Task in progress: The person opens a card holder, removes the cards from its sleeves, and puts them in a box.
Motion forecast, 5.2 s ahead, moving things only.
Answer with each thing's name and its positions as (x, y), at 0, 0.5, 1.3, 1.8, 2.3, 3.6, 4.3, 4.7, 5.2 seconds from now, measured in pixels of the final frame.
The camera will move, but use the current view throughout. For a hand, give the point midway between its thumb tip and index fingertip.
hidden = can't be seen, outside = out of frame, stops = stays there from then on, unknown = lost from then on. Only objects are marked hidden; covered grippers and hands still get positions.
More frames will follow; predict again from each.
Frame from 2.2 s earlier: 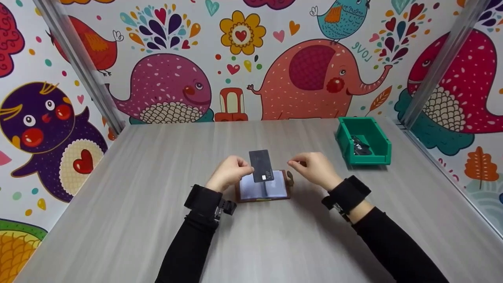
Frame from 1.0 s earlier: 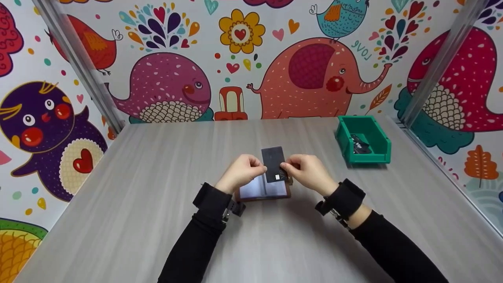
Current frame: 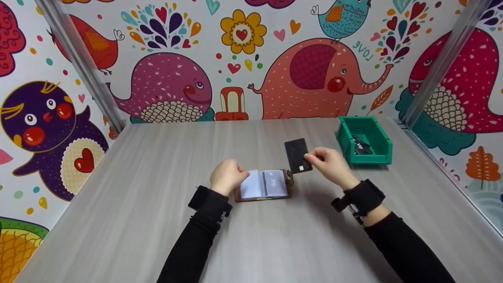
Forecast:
plain black chip card: (298, 156) (330, 140) (365, 138) (372, 140) (367, 140) hidden (362, 146) stops
left hand: (243, 179) (238, 187) stops
right hand: (307, 162) (338, 148) (375, 143) (383, 147) (380, 143) (324, 143) (294, 162) (284, 176) (281, 184)

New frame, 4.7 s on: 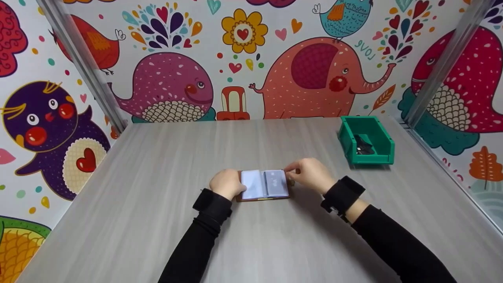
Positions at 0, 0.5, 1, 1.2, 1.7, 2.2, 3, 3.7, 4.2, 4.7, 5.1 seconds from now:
left hand: (240, 189) (240, 188) (240, 189) (240, 189) (240, 189) (240, 188) (240, 189) (240, 189) (239, 188) (254, 196) (255, 196)
right hand: (285, 176) (283, 184) (283, 185) (282, 186) (283, 189) (276, 188) (265, 188) stops

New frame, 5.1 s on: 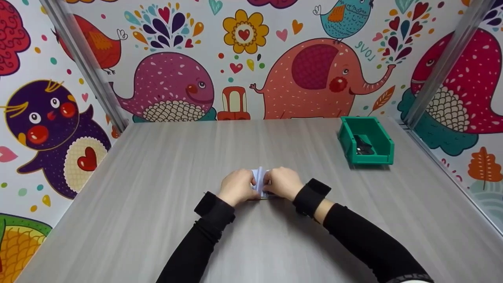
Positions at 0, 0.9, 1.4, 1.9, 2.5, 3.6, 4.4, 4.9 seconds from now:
left hand: (255, 195) (243, 192) (239, 191) (239, 192) (239, 192) (239, 192) (239, 192) (245, 186)
right hand: (263, 191) (265, 191) (265, 191) (264, 192) (264, 192) (284, 175) stops

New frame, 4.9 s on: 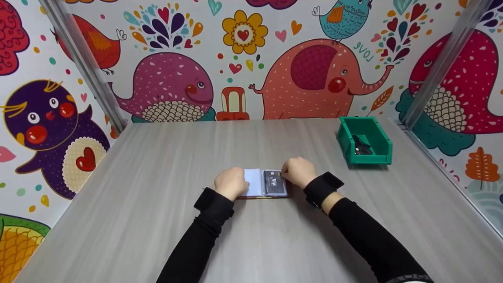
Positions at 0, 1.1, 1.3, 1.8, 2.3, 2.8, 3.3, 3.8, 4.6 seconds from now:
black VIP card: (273, 182) (273, 182) (273, 182) (273, 182) (273, 182) (272, 182) (266, 182) (260, 181) (258, 175)
left hand: (244, 186) (261, 189) (262, 189) (264, 188) (263, 188) (261, 189) (256, 190) (249, 188) (246, 185)

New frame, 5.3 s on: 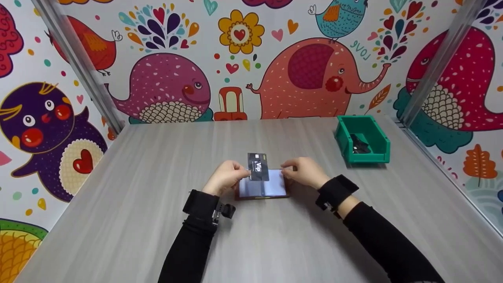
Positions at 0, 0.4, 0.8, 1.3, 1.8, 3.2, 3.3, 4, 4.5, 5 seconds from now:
black VIP card: (258, 167) (261, 164) (267, 165) (269, 165) (271, 164) (322, 142) (330, 140) (364, 134) stops
left hand: (247, 181) (250, 178) (256, 179) (259, 180) (262, 179) (239, 189) stops
right hand: (282, 174) (279, 169) (274, 173) (276, 175) (281, 174) (329, 151) (337, 148) (374, 140) (377, 141) (375, 137)

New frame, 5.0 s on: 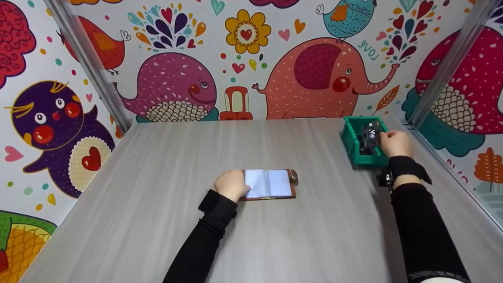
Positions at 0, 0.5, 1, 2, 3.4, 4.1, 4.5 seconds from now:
black VIP card: (372, 134) (366, 148) stops
left hand: (245, 189) (245, 190) (244, 189) (245, 189) (245, 189) (248, 185) (265, 192)
right hand: (382, 138) (373, 136) (332, 141) (283, 175) (272, 185) stops

